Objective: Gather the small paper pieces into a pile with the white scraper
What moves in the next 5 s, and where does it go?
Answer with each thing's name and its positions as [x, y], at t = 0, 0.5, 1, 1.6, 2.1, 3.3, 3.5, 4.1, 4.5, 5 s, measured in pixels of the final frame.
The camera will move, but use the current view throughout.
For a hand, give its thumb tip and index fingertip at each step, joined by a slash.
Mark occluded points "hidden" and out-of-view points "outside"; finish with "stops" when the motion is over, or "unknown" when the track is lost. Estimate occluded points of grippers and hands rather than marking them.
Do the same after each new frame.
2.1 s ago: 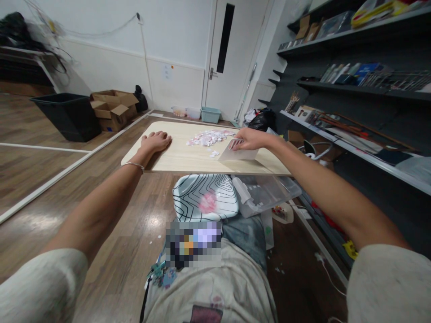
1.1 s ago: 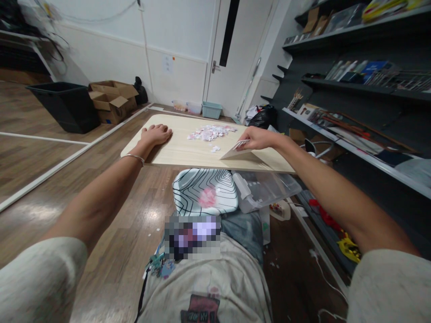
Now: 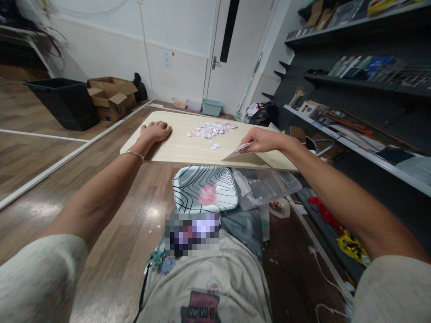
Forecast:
white slotted scraper: [238, 151] [240, 151] [240, 152] [243, 154] [240, 152] [238, 159] [235, 164] [257, 146] [256, 146] [252, 144]
right hand: [235, 157]/[238, 157] [237, 157]/[238, 157] [237, 158]/[237, 158] [239, 160]/[240, 161] [240, 157]/[241, 158] [220, 157]/[232, 151] [215, 164]/[226, 156] [238, 148]/[247, 143] [239, 152]/[243, 144] [239, 145]/[244, 137]

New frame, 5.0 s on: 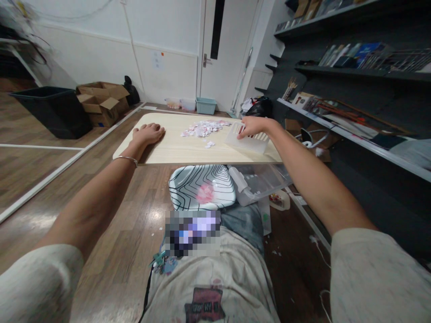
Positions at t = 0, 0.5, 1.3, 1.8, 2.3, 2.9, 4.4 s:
white slotted scraper: [246, 139] [245, 138] [246, 137] [245, 137] [245, 139] [232, 140] [258, 142]
right hand: [234, 141]/[238, 133] [231, 142]/[236, 133] [229, 141]/[235, 132] [229, 141]/[234, 131] [230, 142]/[236, 136] [219, 142]/[225, 137] [247, 148]/[258, 146]

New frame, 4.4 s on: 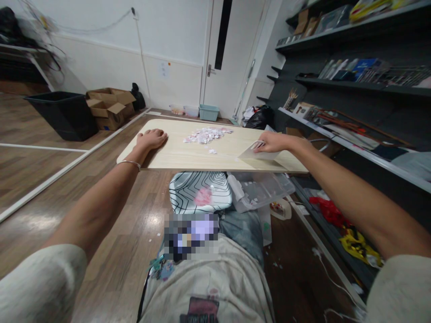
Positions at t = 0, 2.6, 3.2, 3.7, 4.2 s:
white slotted scraper: [259, 151] [259, 162] [258, 163] [260, 159] [261, 154]
right hand: [248, 156]/[259, 154] [262, 169]/[251, 167] [265, 170]/[251, 169] [259, 164]/[264, 162] [252, 157]/[253, 151]

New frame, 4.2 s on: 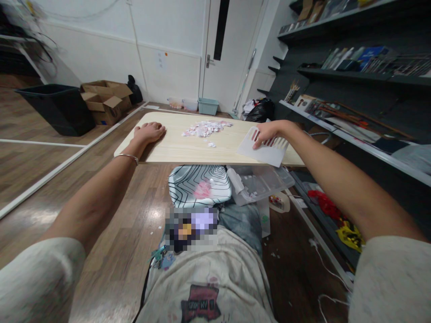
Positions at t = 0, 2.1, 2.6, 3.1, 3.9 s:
white slotted scraper: [261, 147] [234, 159] [262, 155] [259, 157] [258, 156]
right hand: [252, 150]/[253, 144] [219, 160]/[229, 152] [248, 154]/[259, 149] [245, 156]/[255, 153] [243, 154]/[254, 152]

